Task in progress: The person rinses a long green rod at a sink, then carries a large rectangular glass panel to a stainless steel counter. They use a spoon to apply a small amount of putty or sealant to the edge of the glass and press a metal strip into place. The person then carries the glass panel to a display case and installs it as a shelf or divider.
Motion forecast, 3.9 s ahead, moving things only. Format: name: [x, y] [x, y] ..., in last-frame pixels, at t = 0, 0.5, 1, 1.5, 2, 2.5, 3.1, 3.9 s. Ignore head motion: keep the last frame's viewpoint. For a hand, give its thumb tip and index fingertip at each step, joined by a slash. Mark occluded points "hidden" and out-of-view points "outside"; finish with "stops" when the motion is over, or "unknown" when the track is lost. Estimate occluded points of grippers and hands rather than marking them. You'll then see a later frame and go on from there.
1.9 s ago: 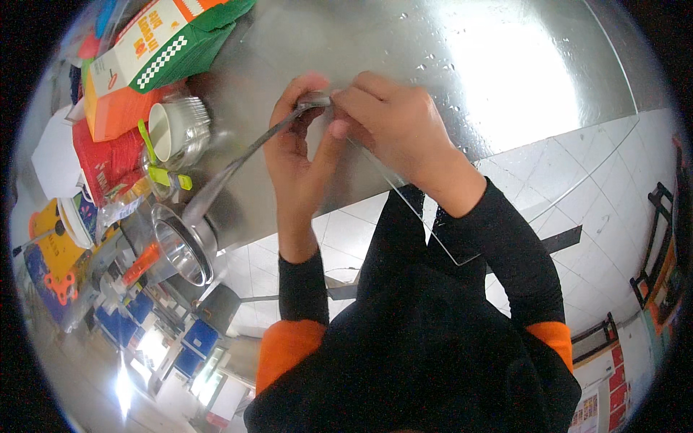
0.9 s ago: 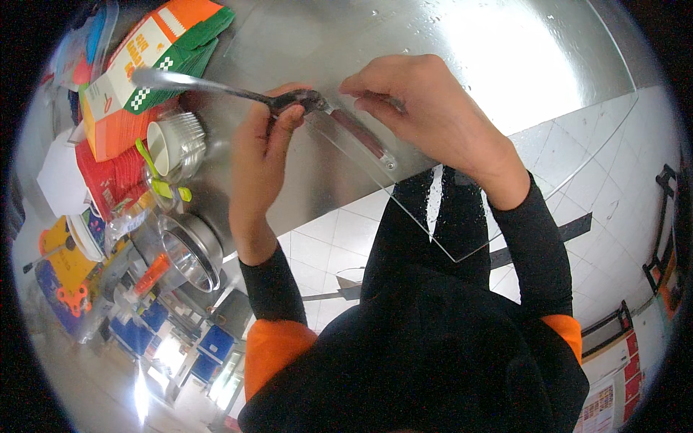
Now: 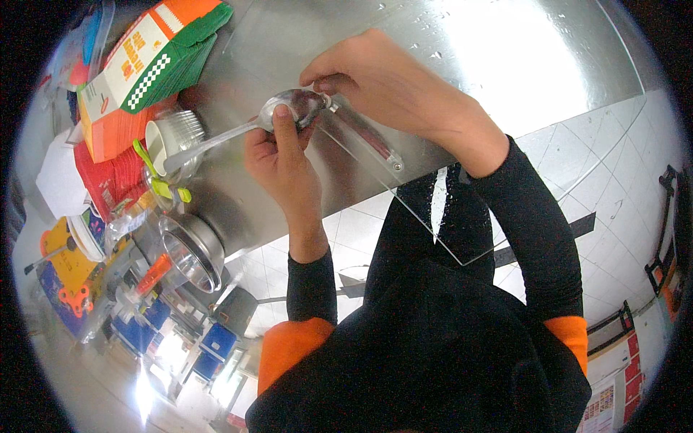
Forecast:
metal spoon: [245, 128] [235, 130] [229, 87] [250, 148] [241, 146] [227, 102] [246, 145] [225, 108]
left hand: [276, 110]/[285, 108] [291, 108]/[297, 106] [289, 102]/[289, 105] [283, 121]/[295, 120] [297, 115]/[300, 116] [279, 109]/[277, 112] [287, 113]/[290, 114] [301, 116]/[293, 108]
right hand: [323, 79]/[313, 76] [384, 77]/[368, 61] [351, 93]/[334, 80] [382, 94]/[358, 76] [379, 98]/[359, 78] [374, 97]/[354, 80] [362, 113]/[344, 103] [353, 114]/[343, 103]

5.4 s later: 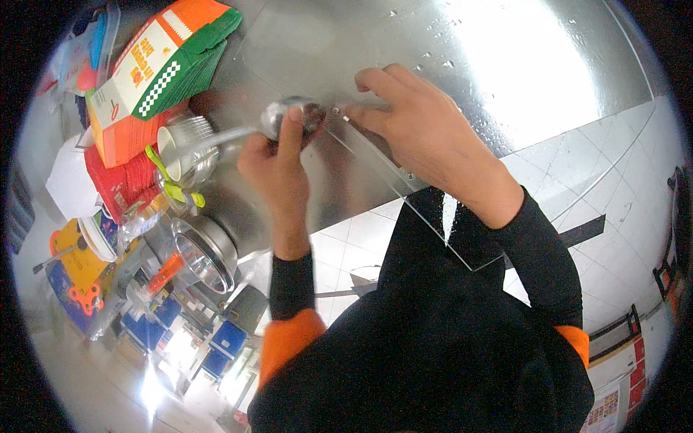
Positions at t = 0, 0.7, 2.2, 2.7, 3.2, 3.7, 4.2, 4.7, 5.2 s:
metal spoon: [245, 131] [258, 152] [314, 197] [318, 206] [320, 205] [312, 186] [330, 111] [339, 143] [348, 103]
left hand: [294, 109]/[300, 120] [301, 120]/[306, 119] [319, 200]/[315, 178] [380, 177]/[349, 169] [374, 176]/[351, 166] [380, 175]/[363, 168] [384, 172]/[372, 152] [350, 106]/[302, 62] [370, 95]/[362, 59]
right hand: [382, 125]/[358, 110] [386, 126]/[356, 110] [472, 150]/[450, 121] [438, 190]/[422, 173] [432, 190]/[418, 174] [432, 184]/[415, 163] [402, 167]/[389, 140] [399, 181]/[394, 170] [397, 166]/[387, 149]

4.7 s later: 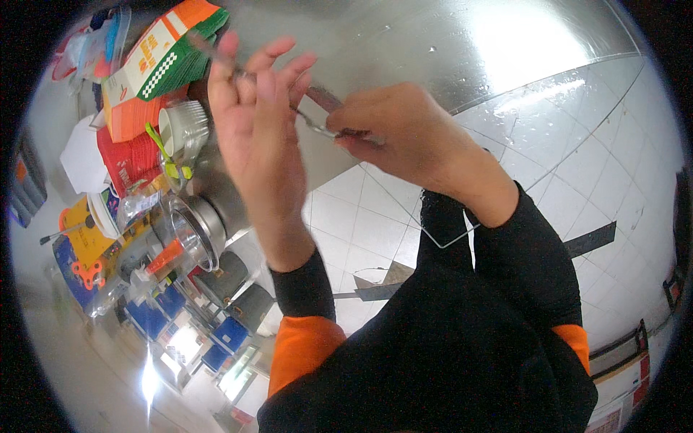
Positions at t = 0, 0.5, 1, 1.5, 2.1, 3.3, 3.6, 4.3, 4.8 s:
metal spoon: [276, 97] [283, 65] [301, 184] [260, 162] [251, 144] [255, 124] [253, 124] [254, 135] [255, 132]
left hand: [263, 57]/[244, 38] [280, 47]/[284, 26] [269, 148]/[257, 130] [296, 149]/[307, 145] [299, 140]/[308, 138] [313, 130]/[320, 119] [307, 125]/[319, 115] [307, 134]/[317, 124] [308, 134]/[315, 125]
right hand: [348, 140]/[343, 129] [349, 127]/[338, 111] [339, 261]/[318, 211] [344, 287]/[321, 244] [371, 201]/[350, 169] [281, 140]/[265, 136] [278, 134]/[258, 131] [276, 146]/[272, 148] [277, 144]/[274, 141]

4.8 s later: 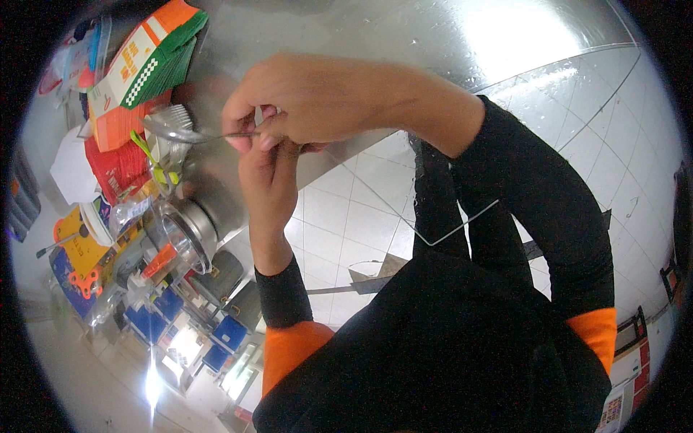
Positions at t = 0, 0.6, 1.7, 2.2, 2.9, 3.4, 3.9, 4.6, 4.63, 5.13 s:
metal spoon: [238, 134] [244, 119] [244, 178] [237, 147] [258, 137] [213, 117] [214, 69] [262, 94] [256, 104] [230, 160]
left hand: [293, 133]/[300, 124] [307, 127]/[319, 124] [304, 145]/[315, 138] [311, 134]/[323, 122] [235, 111]/[228, 102] [181, 99]/[202, 116] [191, 52]/[217, 67] [210, 50]/[240, 66] [203, 62]/[235, 78] [180, 132]/[214, 144]
right hand: [261, 146]/[258, 143] [273, 133]/[274, 117] [343, 127]/[339, 123] [357, 138]/[347, 128] [363, 126]/[360, 117] [376, 114]/[364, 108] [376, 121]/[365, 114] [378, 130]/[374, 121] [378, 132]/[374, 123] [374, 123]/[360, 114]

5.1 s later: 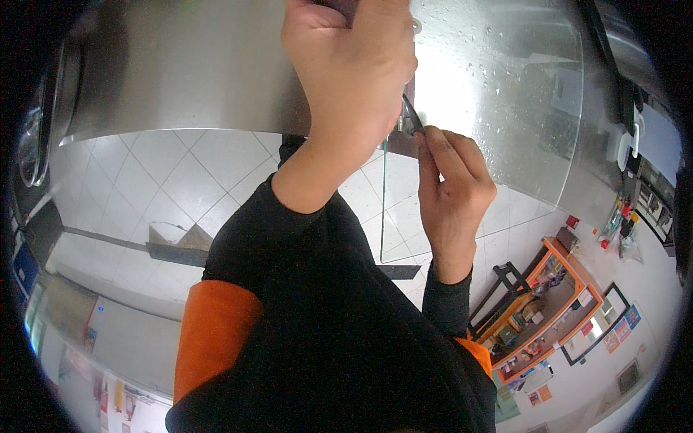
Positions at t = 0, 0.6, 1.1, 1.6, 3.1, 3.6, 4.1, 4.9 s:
metal spoon: [363, 43] [427, 45] [394, 34] [467, 23] hidden hidden hidden hidden
rectangular glass panel with handle: [496, 110] [496, 110] [496, 110] [496, 110] [496, 110] [496, 110] [523, 125] hidden
left hand: outside/[379, 5] [500, 35]/[426, 45] outside/[394, 24] [510, 22]/[466, 51] [83, 89]/[79, 90] [296, 145]/[297, 115] [364, 152]/[372, 128] unknown
right hand: [425, 143]/[428, 129] [438, 148]/[441, 134] [428, 143]/[432, 130] [423, 141]/[430, 126] [427, 243]/[439, 229] [510, 216]/[539, 208] [525, 202]/[542, 200] unknown

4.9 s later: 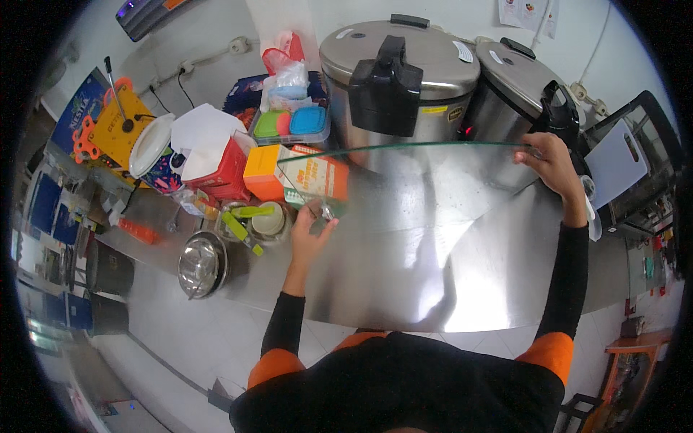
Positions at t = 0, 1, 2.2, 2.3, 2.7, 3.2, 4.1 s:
rectangular glass panel with handle: [422, 216] [406, 228] [598, 322] [604, 323] [631, 295] [645, 233] [637, 187]
left hand: [334, 218]/[317, 197] [309, 216]/[309, 210] [571, 272]/[565, 282] [584, 272]/[577, 284] [619, 250]/[613, 262] [638, 220]/[633, 224] [644, 206]/[639, 207]
right hand: [517, 154]/[526, 152] [514, 200]/[495, 205] [595, 391]/[586, 389] [597, 391]/[589, 390] [626, 363]/[619, 363] [655, 288]/[649, 289] [657, 229]/[653, 228]

